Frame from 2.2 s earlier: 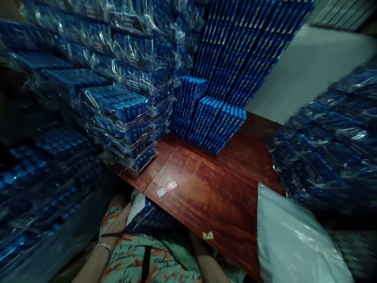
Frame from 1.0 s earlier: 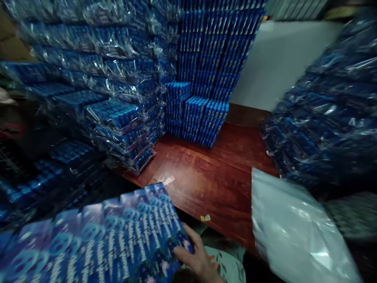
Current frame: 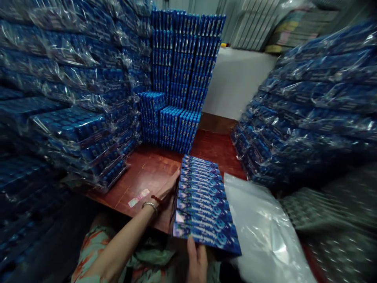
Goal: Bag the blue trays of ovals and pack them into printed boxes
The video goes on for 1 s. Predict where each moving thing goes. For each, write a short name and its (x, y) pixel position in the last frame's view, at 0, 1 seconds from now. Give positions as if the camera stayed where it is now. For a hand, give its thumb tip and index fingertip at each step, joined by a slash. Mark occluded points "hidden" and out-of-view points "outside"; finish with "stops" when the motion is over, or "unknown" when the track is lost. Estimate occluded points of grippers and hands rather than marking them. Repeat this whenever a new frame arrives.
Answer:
stack of blue printed boxes: (203, 204) (207, 146)
left hand: (182, 172)/(185, 167) (144, 200)/(150, 198)
right hand: (189, 233)/(190, 221) (199, 146)/(197, 147)

